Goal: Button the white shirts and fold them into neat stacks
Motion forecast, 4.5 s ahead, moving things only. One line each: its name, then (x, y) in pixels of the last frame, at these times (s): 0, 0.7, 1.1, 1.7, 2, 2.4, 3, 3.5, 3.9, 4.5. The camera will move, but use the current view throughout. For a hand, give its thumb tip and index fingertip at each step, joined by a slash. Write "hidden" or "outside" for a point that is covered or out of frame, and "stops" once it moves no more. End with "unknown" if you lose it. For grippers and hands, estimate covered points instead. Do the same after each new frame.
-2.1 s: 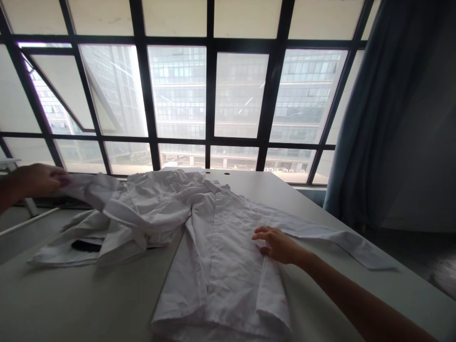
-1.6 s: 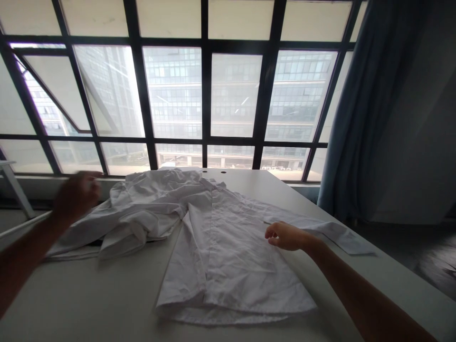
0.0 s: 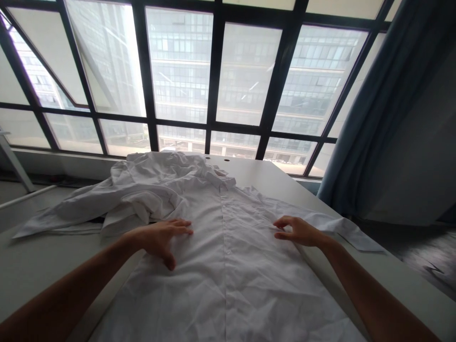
white long-sleeved shirt: (228, 247) (224, 247) (224, 247) (230, 257) (224, 248) (223, 245) (225, 248) (221, 248) (222, 249) (228, 236)
left hand: (175, 266)/(193, 230) (127, 190)/(120, 191) unknown
right hand: (273, 235)/(272, 226) (280, 222)/(279, 218) (281, 225)/(279, 220) (277, 217)/(274, 214) (254, 238)/(251, 240) (247, 254)/(244, 247) (288, 222)/(283, 218) (313, 228)/(284, 221) (261, 270)/(262, 263) (259, 263)/(261, 258)

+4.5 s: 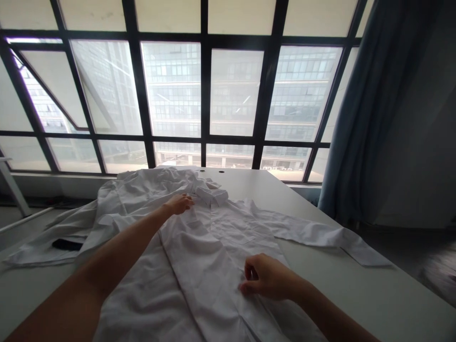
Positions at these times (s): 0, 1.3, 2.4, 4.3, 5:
white long-sleeved shirt: (212, 258) (208, 257) (211, 263) (202, 277) (203, 275)
right hand: (245, 290)/(249, 283) (220, 326)/(211, 265) (333, 236)/(336, 235) (259, 238)/(251, 227) (263, 230)/(257, 224)

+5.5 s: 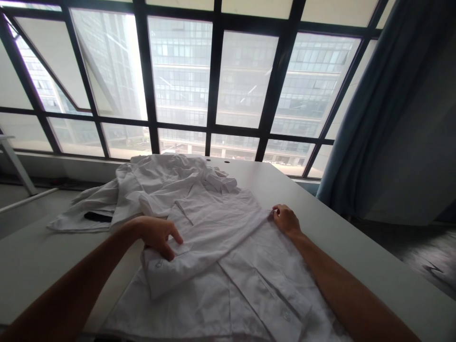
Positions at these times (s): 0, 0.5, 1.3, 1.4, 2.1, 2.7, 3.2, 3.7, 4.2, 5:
white long-sleeved shirt: (222, 247) (220, 245) (220, 243) (219, 242) (220, 228) (225, 242) (226, 231) (226, 223) (221, 225) (227, 235)
left hand: (170, 262)/(180, 243) (185, 263)/(189, 244) (215, 251)/(221, 233) (216, 254)/(224, 231) (205, 194)/(201, 186) (203, 194)/(199, 196) (205, 185)/(206, 185) (205, 155)/(203, 155) (202, 193)/(202, 184) (180, 220)/(177, 209)
right hand: (276, 211)/(273, 210) (268, 217)/(261, 212) (262, 213)/(259, 208) (255, 210)/(253, 203) (241, 192)/(244, 188) (248, 203)/(251, 201) (254, 192)/(252, 191) (258, 166)/(258, 165) (246, 201)/(248, 195) (269, 217)/(271, 207)

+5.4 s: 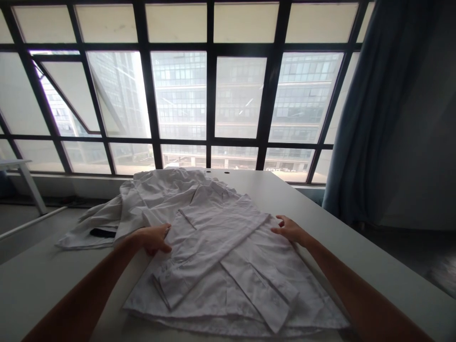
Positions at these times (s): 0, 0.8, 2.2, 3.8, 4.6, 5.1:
white long-sleeved shirt: (224, 247) (241, 252) (230, 250) (232, 258) (229, 253) (237, 247)
left hand: (167, 250)/(170, 228) (221, 274)/(232, 260) (227, 260)/(227, 241) (242, 219)/(242, 212) (253, 208)/(242, 199) unknown
right hand: (272, 228)/(276, 217) (276, 238)/(276, 221) (236, 267)/(227, 249) (238, 301)/(233, 290) (226, 312)/(223, 291) (220, 301)/(221, 289)

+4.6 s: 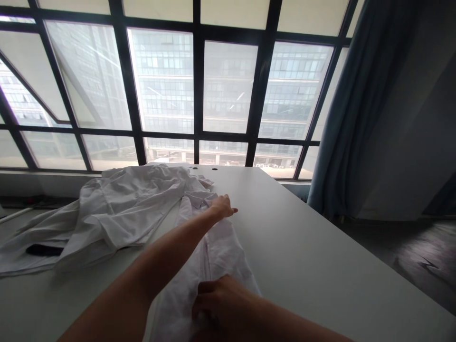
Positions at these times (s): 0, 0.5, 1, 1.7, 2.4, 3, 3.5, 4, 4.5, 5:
white long-sleeved shirt: (207, 268) (217, 258) (208, 260) (210, 263) (204, 266) (203, 294) (204, 268) (206, 265) (207, 269) (203, 267)
right hand: outside/(193, 325) (190, 337)/(193, 318) outside/(197, 319) (238, 238)/(233, 238) (247, 272)/(230, 249) (236, 258)/(238, 270) (227, 234)/(227, 237) (231, 237)/(238, 229) (252, 292)/(242, 249) (206, 276)/(210, 248)

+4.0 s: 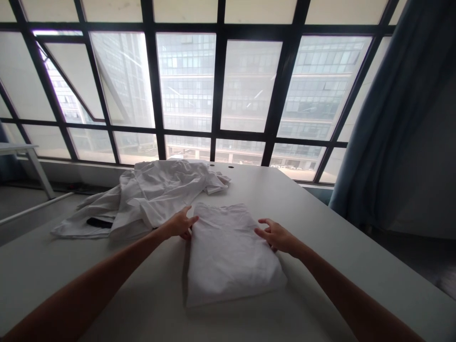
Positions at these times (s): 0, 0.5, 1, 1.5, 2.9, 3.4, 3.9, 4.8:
white long-sleeved shirt: (229, 250) (232, 252) (228, 249) (228, 254) (324, 218) (330, 219) stops
white long-sleeved shirt: (162, 191) (162, 191) (162, 191) (162, 191) (162, 191) (162, 191) (161, 191) (186, 235)
left hand: (200, 218)/(195, 210) (228, 285)/(235, 252) (226, 288)/(234, 254) (213, 221)/(210, 212) (204, 237)/(205, 224) (204, 236)/(205, 224) (169, 213)/(166, 217) (214, 264)/(207, 287)
right hand: (252, 228)/(258, 223) (274, 277)/(262, 241) (230, 259)/(232, 237) (225, 220)/(231, 210) (301, 223)/(308, 219) (311, 224)/(321, 223) (302, 225)/(309, 220) (269, 222)/(267, 214)

